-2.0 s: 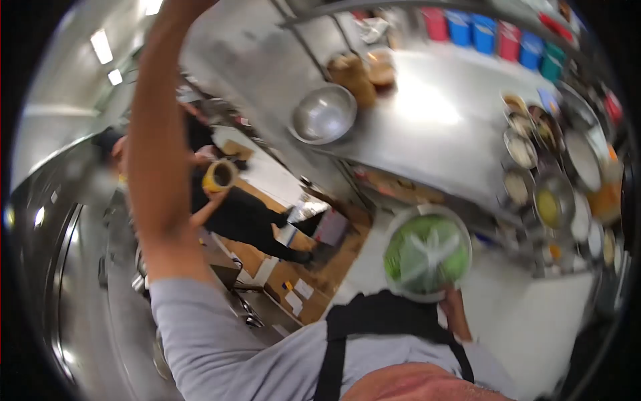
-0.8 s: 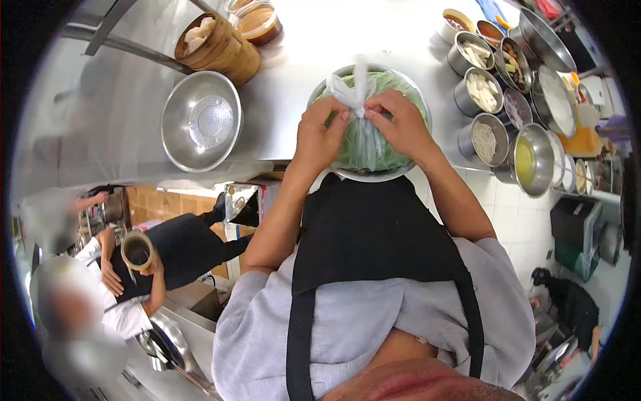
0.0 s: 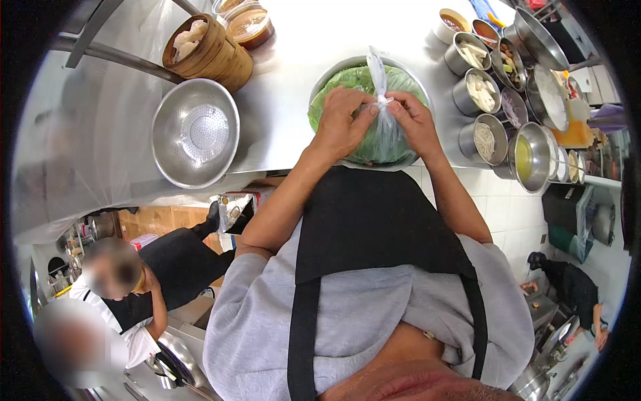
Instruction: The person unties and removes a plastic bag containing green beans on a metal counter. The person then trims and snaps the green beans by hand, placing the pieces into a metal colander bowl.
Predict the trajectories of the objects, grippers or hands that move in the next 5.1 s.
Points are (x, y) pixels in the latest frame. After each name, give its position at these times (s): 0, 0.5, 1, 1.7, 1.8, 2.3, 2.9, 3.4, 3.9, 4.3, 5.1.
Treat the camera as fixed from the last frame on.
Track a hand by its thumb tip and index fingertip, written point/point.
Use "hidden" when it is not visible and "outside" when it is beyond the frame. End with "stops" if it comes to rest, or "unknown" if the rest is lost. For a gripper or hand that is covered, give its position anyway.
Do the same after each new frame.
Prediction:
clear whitish plastic bag: (378, 114) (387, 103) (386, 91) (363, 103) (368, 102) (367, 103) (373, 100) (372, 102) (373, 98) (371, 100) (382, 98)
left hand: (376, 111)/(373, 104) (376, 104)/(379, 95) (385, 91)/(383, 84) (371, 75)/(366, 74) (368, 78)/(358, 74) (376, 73)/(364, 74) (373, 71)/(371, 75) (375, 79)/(369, 77) (376, 68)/(371, 66) (381, 71)/(371, 71) (382, 69)/(378, 69)
right hand: (391, 106)/(388, 103) (394, 98)/(396, 99) (390, 92)/(391, 92) (380, 85)/(383, 79) (376, 86)/(379, 79) (378, 81)/(379, 70) (392, 75)/(389, 68) (391, 76)/(387, 70) (389, 78)/(390, 70) (386, 79)/(385, 68) (402, 67)/(399, 62)

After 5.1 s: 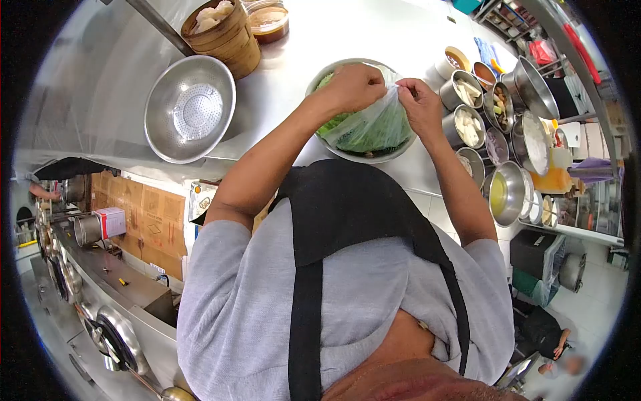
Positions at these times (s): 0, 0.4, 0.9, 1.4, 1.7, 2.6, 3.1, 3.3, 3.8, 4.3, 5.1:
right hand: (399, 90)/(398, 85) (396, 97)/(393, 91) (390, 97)/(392, 87) (381, 88)/(384, 82) (383, 88)/(387, 84) (387, 91)/(389, 87) (387, 89)/(388, 85) (387, 90)/(388, 85) (393, 91)/(392, 83) (401, 95)/(401, 88) (392, 97)/(396, 91)

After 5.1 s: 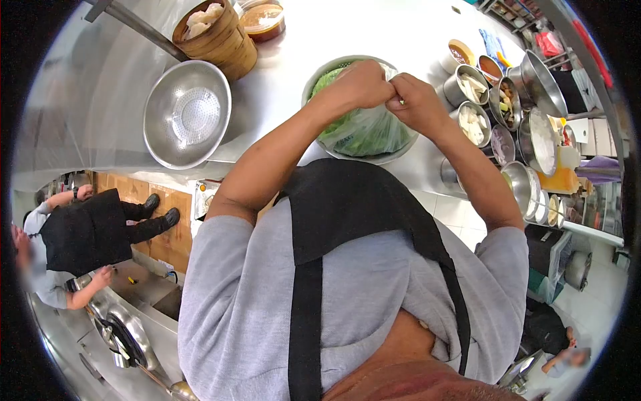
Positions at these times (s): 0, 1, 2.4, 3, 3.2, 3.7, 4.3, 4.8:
clear whitish plastic bag: (370, 114) (372, 112) (369, 111) (366, 110) (346, 119) (343, 115) (343, 113) (350, 106)
green bag of green beans: (361, 110) (361, 110) (361, 110) (359, 104) (348, 112) (343, 110) stops
left hand: (389, 90)/(377, 89) (386, 92)/(380, 90) (379, 78)/(371, 84) (354, 129)/(354, 91) (324, 112)/(339, 96) (318, 98)/(315, 87) (330, 110)/(325, 99) (344, 104)/(332, 88)
right hand: (390, 98)/(395, 92) (400, 93)/(396, 88) (395, 89)/(397, 89) (374, 115)/(377, 99) (351, 137)/(353, 118) (353, 95)/(340, 89) (345, 94)/(343, 89) (357, 77)/(354, 77)

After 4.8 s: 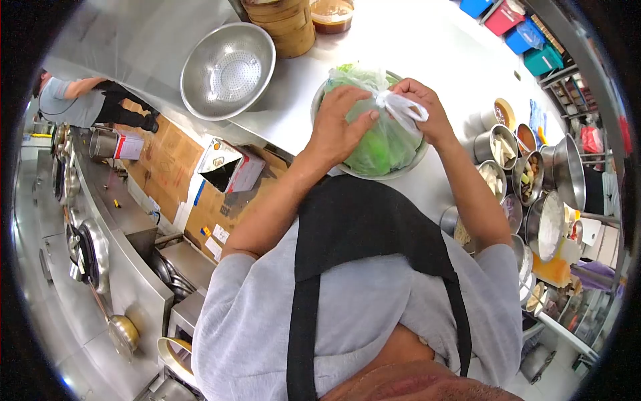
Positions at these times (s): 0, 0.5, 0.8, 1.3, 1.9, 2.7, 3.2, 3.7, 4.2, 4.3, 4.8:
clear whitish plastic bag: (379, 120) (376, 123) (373, 124) (372, 124) (373, 123) (368, 121) (376, 126) (376, 127) (369, 124) stops
left hand: (373, 116)/(368, 96) (378, 110)/(375, 105) (379, 119)/(376, 114) (375, 118)/(374, 114) (367, 115)/(366, 112) (372, 122)/(370, 115) (377, 115)/(378, 107) (373, 116)/(371, 116) stops
right hand: (395, 96)/(393, 95) (390, 107)/(386, 102) (390, 123)/(392, 115) (394, 121)/(393, 115) (386, 118)/(390, 119) (382, 111)/(383, 122) (389, 115)/(391, 121) (389, 111)/(391, 120) (384, 115)/(386, 122) stops

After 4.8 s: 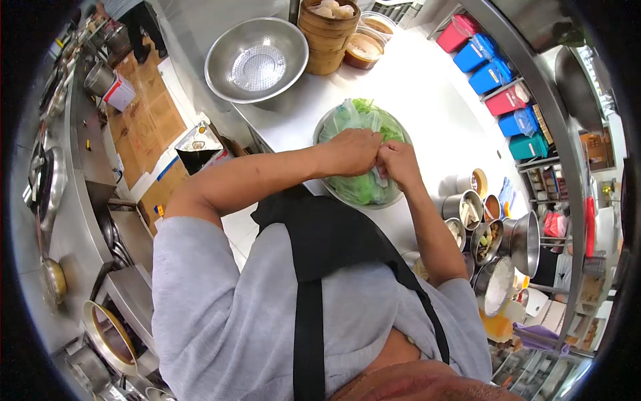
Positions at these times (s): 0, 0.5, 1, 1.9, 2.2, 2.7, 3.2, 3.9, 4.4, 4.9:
clear whitish plastic bag: (362, 155) (362, 156) (359, 157) (360, 159) (357, 157) (374, 158) (377, 157) (376, 155) (372, 157) (365, 158)
left hand: (375, 157)/(372, 146) (374, 150)/(373, 142) (361, 158)/(362, 156) (367, 159)/(370, 155) (376, 150)/(379, 145) (383, 155)/(383, 147) (378, 152)/(378, 148) (378, 138)/(375, 136) (372, 134)/(374, 130) (377, 156)/(373, 144)
right hand: (380, 151)/(379, 159) (382, 144)/(380, 152) (370, 156)/(373, 162) (382, 150)/(380, 153) (388, 148)/(387, 155) (384, 150)/(380, 161) (386, 157)/(383, 164) (388, 145)/(385, 154) (392, 142)/(389, 151) (395, 144)/(396, 162)

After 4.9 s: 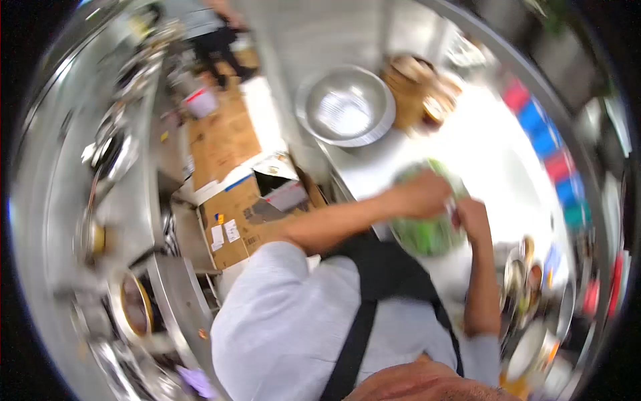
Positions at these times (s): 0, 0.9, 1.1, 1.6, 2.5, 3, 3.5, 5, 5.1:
clear whitish plastic bag: (431, 210) (447, 206) (451, 204) (430, 229) (443, 235) (471, 228) (489, 217) (482, 233) (482, 233)
green bag of green beans: (429, 207) (429, 207) (429, 207) (429, 207) (437, 197) (429, 192) (418, 189) stops
left hand: (440, 209)/(439, 198) (428, 186)/(433, 177) (421, 166)/(426, 160) (397, 210)/(405, 205) (422, 190)/(409, 178) (401, 169)/(401, 162) (400, 157)/(396, 154) (426, 184)/(425, 182) (429, 173)/(426, 172)
right hand: (457, 200)/(456, 217) (459, 209)/(461, 194) (481, 213)/(482, 201) (458, 256)/(453, 259) (486, 230)/(470, 235) (505, 225)/(501, 219) (525, 200)/(523, 208) (434, 198)/(438, 188) (420, 201)/(428, 189)

